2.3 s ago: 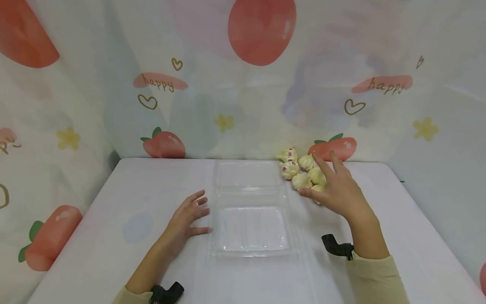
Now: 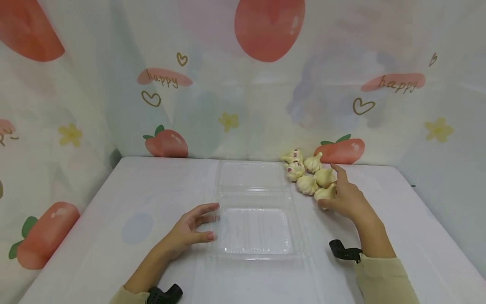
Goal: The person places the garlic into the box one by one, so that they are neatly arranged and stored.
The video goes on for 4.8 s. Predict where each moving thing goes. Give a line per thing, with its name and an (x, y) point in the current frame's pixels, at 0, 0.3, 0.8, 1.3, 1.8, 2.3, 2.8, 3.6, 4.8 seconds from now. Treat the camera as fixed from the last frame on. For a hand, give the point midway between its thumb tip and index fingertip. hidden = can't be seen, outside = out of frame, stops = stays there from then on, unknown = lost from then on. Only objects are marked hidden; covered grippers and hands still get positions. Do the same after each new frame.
white garlic bulb: (324, 197) (321, 194) (316, 188) (309, 186) (298, 188) (288, 194) (277, 201) (264, 213) (241, 233)
right hand: (332, 183) (328, 183) (319, 185) (312, 186) (301, 189) (291, 195) (279, 203) (266, 216) (244, 236)

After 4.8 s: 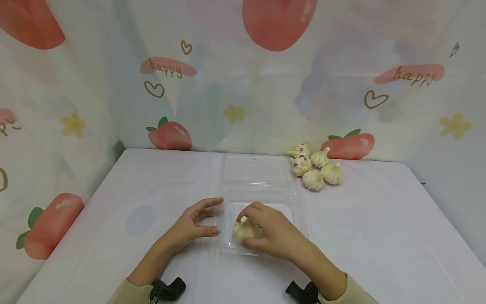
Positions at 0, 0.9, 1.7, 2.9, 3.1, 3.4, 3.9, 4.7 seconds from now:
white garlic bulb: (246, 230) (237, 236) stops
right hand: (249, 232) (244, 233) (241, 230) (265, 203) (274, 196) (288, 185) (305, 176) (322, 171)

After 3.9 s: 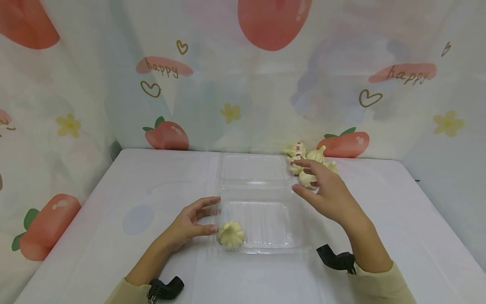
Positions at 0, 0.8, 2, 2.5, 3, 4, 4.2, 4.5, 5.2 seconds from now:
white garlic bulb: (308, 178) (308, 178) (308, 177) (304, 182) (305, 188) (310, 181) (311, 180) (309, 178) (306, 176)
right hand: (301, 175) (318, 169) (318, 174) (314, 181) (312, 187) (315, 181) (316, 180) (315, 178) (311, 177)

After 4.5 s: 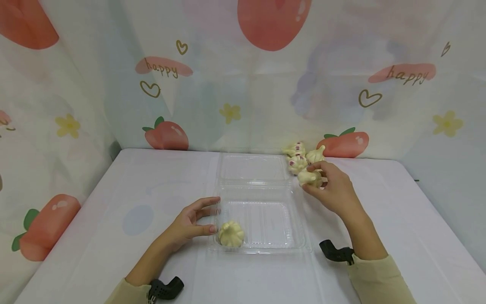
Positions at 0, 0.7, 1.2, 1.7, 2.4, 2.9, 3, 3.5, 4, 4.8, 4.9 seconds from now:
white garlic bulb: (309, 178) (306, 177) (302, 177) (298, 179) (293, 181) (283, 187) (280, 188) (269, 199) (258, 208) (255, 214) (255, 214)
right hand: (314, 178) (311, 177) (306, 178) (303, 180) (297, 183) (286, 189) (284, 191) (271, 201) (261, 211) stops

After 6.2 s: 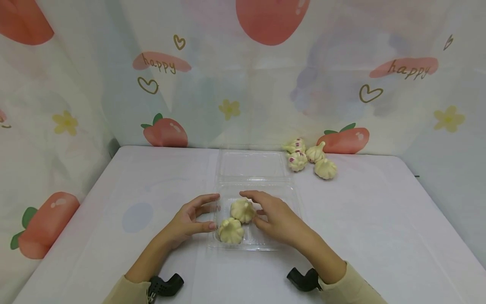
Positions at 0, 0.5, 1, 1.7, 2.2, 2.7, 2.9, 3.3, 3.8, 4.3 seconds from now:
white garlic bulb: (325, 169) (325, 169) (325, 169) (325, 169) (325, 169) (318, 170) (314, 174) (310, 182) (312, 179) (296, 183)
left hand: (227, 210) (227, 210) (227, 210) (226, 210) (221, 208) (224, 219) (224, 220) (225, 220) (224, 219) (225, 211)
right hand: (256, 205) (263, 196) (295, 175) (348, 156) (338, 170) (330, 171) (322, 177) (314, 183) (316, 178) (300, 185)

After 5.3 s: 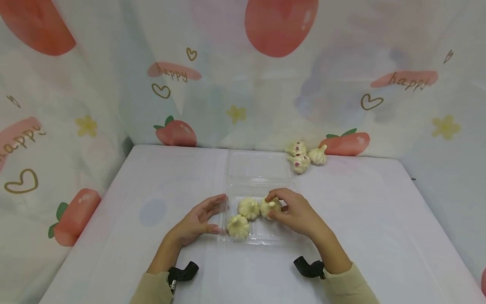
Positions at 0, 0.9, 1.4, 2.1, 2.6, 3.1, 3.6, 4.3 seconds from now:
right hand: (276, 209) (272, 209) (272, 208) (270, 206) (271, 203) (285, 193) (305, 181) (315, 164)

